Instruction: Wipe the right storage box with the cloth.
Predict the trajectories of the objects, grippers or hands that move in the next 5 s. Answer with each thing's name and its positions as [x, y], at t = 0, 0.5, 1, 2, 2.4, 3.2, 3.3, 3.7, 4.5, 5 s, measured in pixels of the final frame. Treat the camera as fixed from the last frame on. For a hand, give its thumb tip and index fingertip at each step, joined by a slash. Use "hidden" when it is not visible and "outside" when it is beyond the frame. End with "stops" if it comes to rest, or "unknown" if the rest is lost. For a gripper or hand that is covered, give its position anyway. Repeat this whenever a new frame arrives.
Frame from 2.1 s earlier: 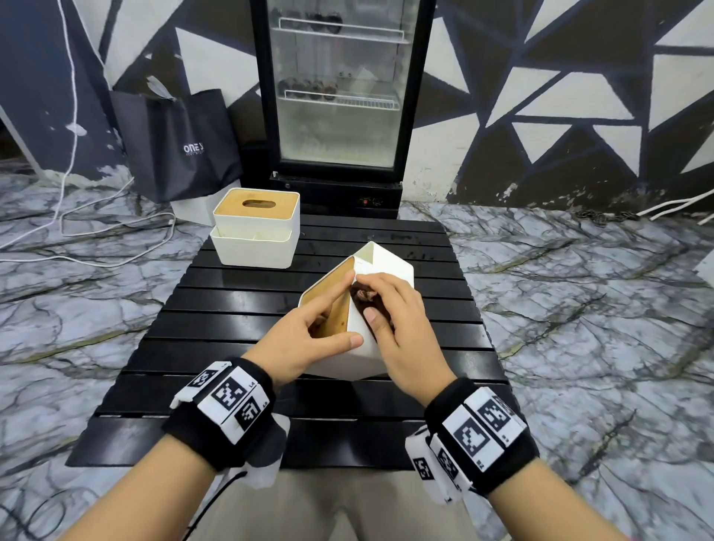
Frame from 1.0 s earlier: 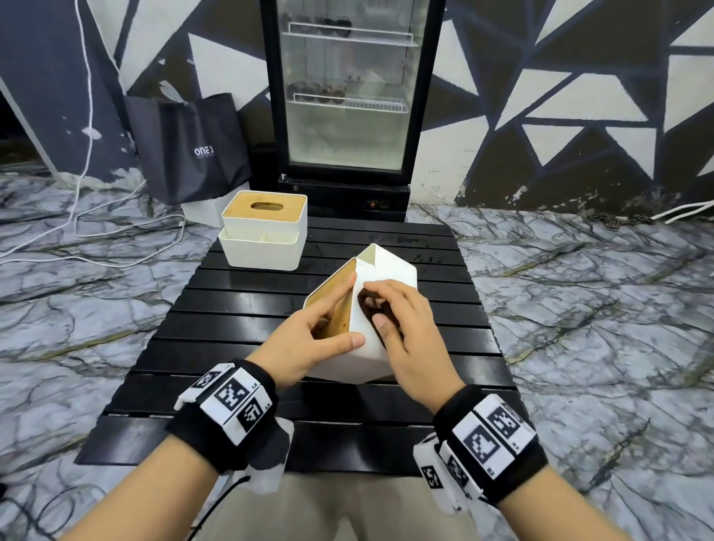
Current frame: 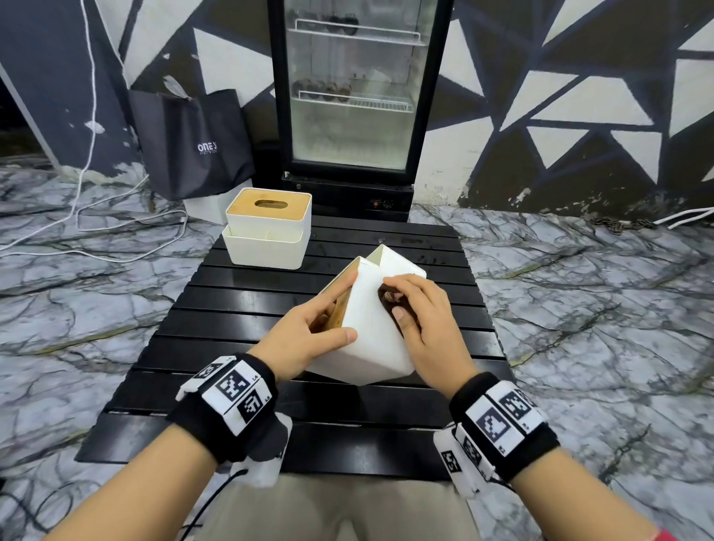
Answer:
white storage box with wooden lid: [367, 319] [370, 324] [356, 333] [390, 365] [388, 369] [386, 370] [385, 372] [382, 372] [383, 346] [377, 348]
dark brown cloth: [393, 300] [412, 266] [386, 278] [446, 303] [441, 313] [414, 313] [418, 325] [401, 319] [420, 288] [403, 305]
left hand: [355, 333]/[360, 269] [328, 350]/[349, 283] [358, 357]/[333, 264] [367, 387]/[353, 311] [373, 385]/[364, 319] [372, 384]/[363, 318] [372, 385]/[362, 320] [376, 387]/[364, 319] [375, 363]/[362, 298] [374, 365]/[361, 299]
right hand: [397, 309]/[384, 282] [412, 264]/[397, 242] [387, 277]/[373, 248] [444, 300]/[432, 277] [440, 313]/[425, 291] [423, 318]/[408, 294] [427, 331]/[409, 308] [412, 324]/[395, 302] [423, 291]/[407, 272] [409, 309]/[390, 291]

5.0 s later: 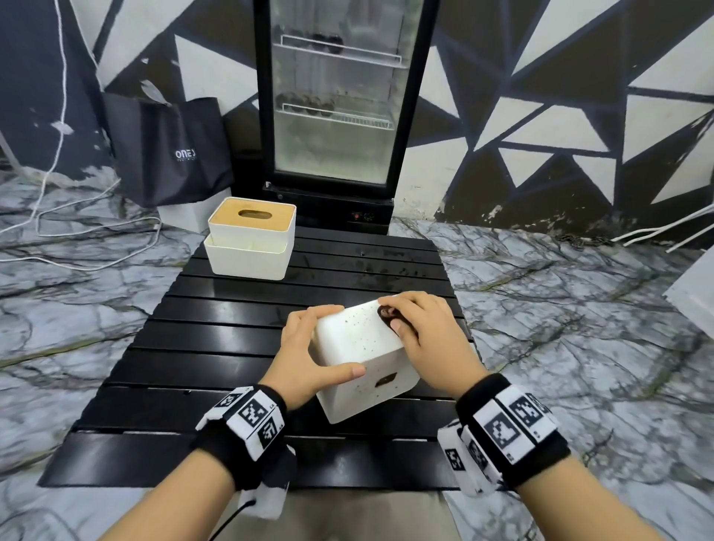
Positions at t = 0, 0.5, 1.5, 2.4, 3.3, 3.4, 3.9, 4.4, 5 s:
white storage box with wooden lid: [366, 358] [365, 357] [373, 350] [370, 355] [376, 356] [377, 357] [379, 357] [385, 353] [373, 337]
dark brown cloth: [390, 316] [381, 311] [388, 328] [390, 316] [379, 349] [383, 340] [395, 306] [434, 322] [416, 324]
left hand: [364, 376]/[351, 311] [372, 378]/[351, 313] [363, 343]/[364, 306] [362, 347]/[371, 308] [363, 347]/[370, 310] [362, 347]/[371, 310] [370, 348]/[373, 311] [379, 345]/[379, 305] [385, 339]/[363, 284]
right hand: [395, 320]/[378, 302] [387, 316]/[370, 297] [384, 329]/[369, 319] [386, 318]/[372, 304] [379, 351]/[362, 331] [381, 342]/[363, 323] [395, 307]/[382, 290] [428, 319]/[421, 299] [417, 317]/[415, 300]

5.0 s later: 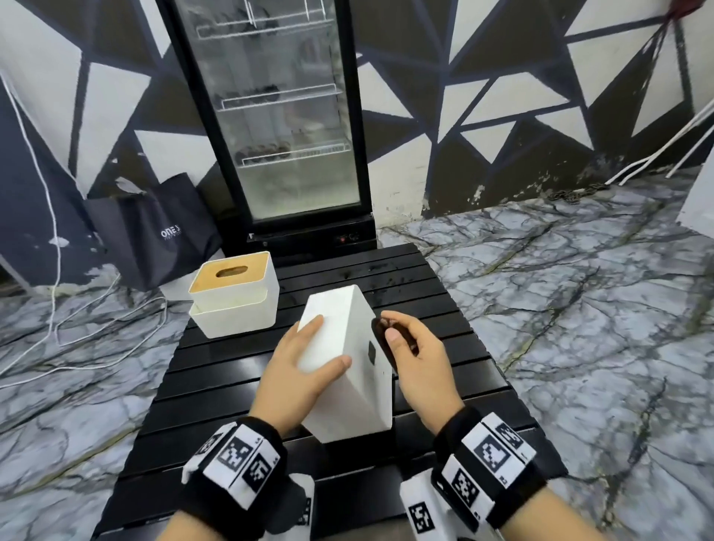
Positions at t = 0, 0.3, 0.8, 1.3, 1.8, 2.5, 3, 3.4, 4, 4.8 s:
white storage box with wooden lid: [347, 364] [319, 363] [316, 361] [316, 364] [317, 362] [323, 364] stops
dark brown cloth: [389, 338] [325, 346] [323, 345] [340, 348] [329, 335] [326, 308] [341, 301] [362, 330] [358, 354] [324, 351]
left hand: [353, 364]/[329, 313] [313, 350]/[297, 315] [306, 350]/[292, 316] [309, 349]/[294, 316] [308, 349]/[295, 316] [318, 352]/[303, 312] [319, 354]/[305, 312] [309, 353]/[299, 314] [320, 348]/[303, 315] [316, 350]/[296, 316]
right hand: [390, 330]/[380, 315] [322, 351]/[316, 321] [321, 349]/[314, 318] [341, 348]/[336, 320] [329, 340]/[322, 309] [327, 316]/[321, 285] [342, 309]/[339, 281] [363, 328]/[362, 301] [354, 362]/[356, 330] [326, 360]/[320, 322]

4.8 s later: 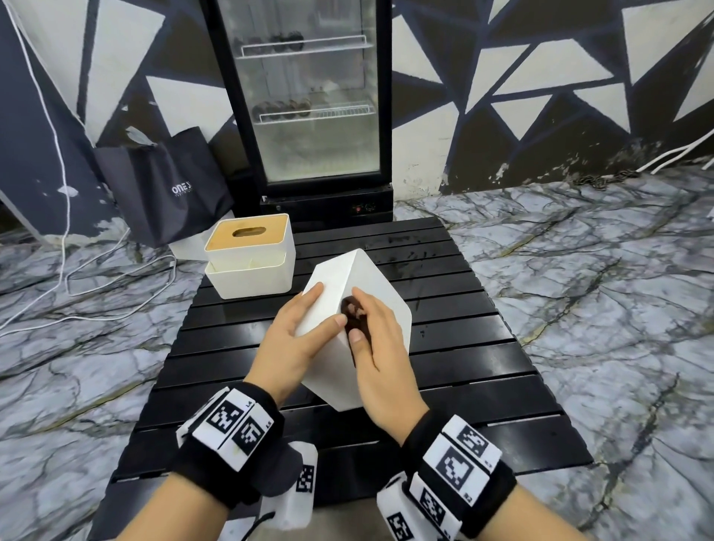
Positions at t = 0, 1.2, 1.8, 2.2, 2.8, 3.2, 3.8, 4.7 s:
white storage box with wooden lid: [353, 330] [349, 330] [376, 350] [375, 353] [370, 355] [364, 362] [359, 374] [354, 359]
dark brown cloth: [355, 319] [377, 288] [434, 272] [375, 324] [385, 296] [415, 290] [414, 327] [390, 305]
left hand: [347, 317]/[325, 281] [344, 322]/[329, 280] [389, 368]/[367, 288] [397, 377]/[380, 307] [394, 382]/[365, 297] [329, 386]/[325, 292] [376, 343]/[318, 286] [378, 340]/[354, 292]
right hand: [356, 329]/[351, 289] [375, 294]/[373, 262] [424, 279]/[420, 250] [372, 330]/[349, 308] [386, 299]/[366, 280] [413, 285]/[394, 271] [407, 335]/[402, 313] [387, 310]/[374, 283]

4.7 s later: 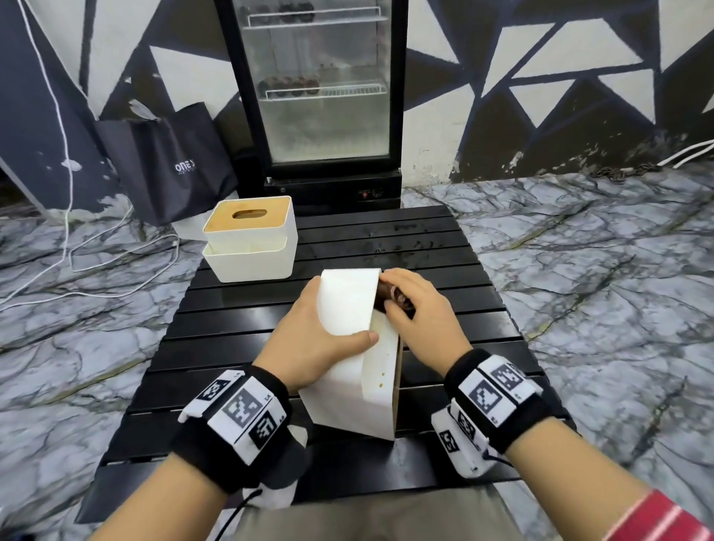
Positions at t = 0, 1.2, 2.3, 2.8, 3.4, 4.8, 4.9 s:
white storage box with wooden lid: [351, 355] [351, 358] [353, 331] stops
dark brown cloth: [393, 299] [393, 321] [399, 351] [386, 339] [385, 329] [430, 341] [440, 354]
left hand: [377, 337]/[354, 283] [376, 335]/[351, 280] [377, 305]/[333, 275] [371, 305]/[332, 272] [376, 307]/[334, 272] [376, 304]/[337, 274] [376, 300]/[337, 271]
right hand: [389, 304]/[376, 275] [382, 325]/[371, 296] [389, 357]/[378, 322] [375, 349]/[362, 309] [374, 335]/[361, 304] [429, 351]/[415, 320] [436, 356]/[422, 328]

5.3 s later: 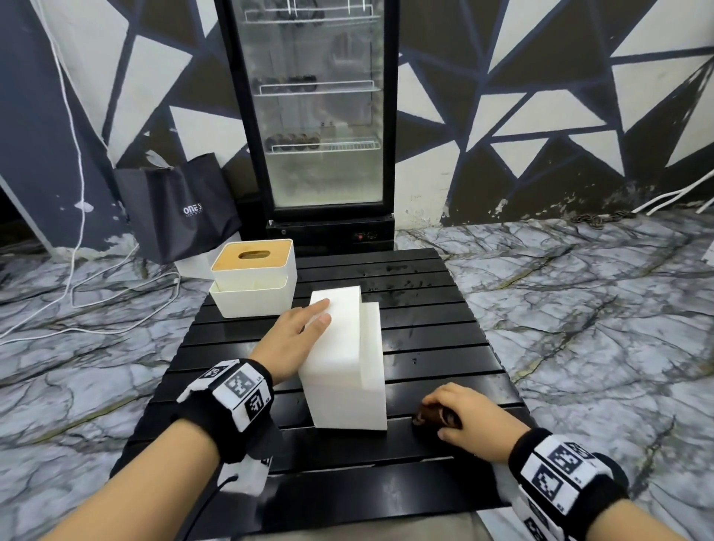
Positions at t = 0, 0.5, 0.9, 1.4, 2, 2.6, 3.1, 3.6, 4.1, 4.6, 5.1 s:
white storage box with wooden lid: [344, 360] [329, 356] [312, 358] [303, 366] [313, 397] [335, 402] [343, 399] [347, 403] stops
dark brown cloth: [434, 417] [427, 418] [421, 419] [413, 420] [413, 420] [413, 420] [428, 415] [433, 358] [379, 378] [382, 356] [382, 379]
left hand: [324, 313]/[327, 297] [299, 324]/[307, 309] [289, 328]/[274, 328] [275, 388]/[251, 311] [284, 444]/[264, 374] [309, 454]/[289, 386] [337, 380]/[294, 335] [334, 389]/[303, 338] [344, 379]/[303, 330] [344, 381]/[307, 331] [344, 383]/[311, 331]
right hand: [437, 428]/[418, 400] [351, 378]/[330, 349] [346, 335]/[349, 329] [338, 377]/[368, 313] [352, 442]/[362, 376] [373, 452]/[382, 391] [426, 440]/[409, 404] [421, 372]/[415, 343] [375, 385]/[364, 358] [385, 360]/[372, 340] [382, 382]/[365, 359]

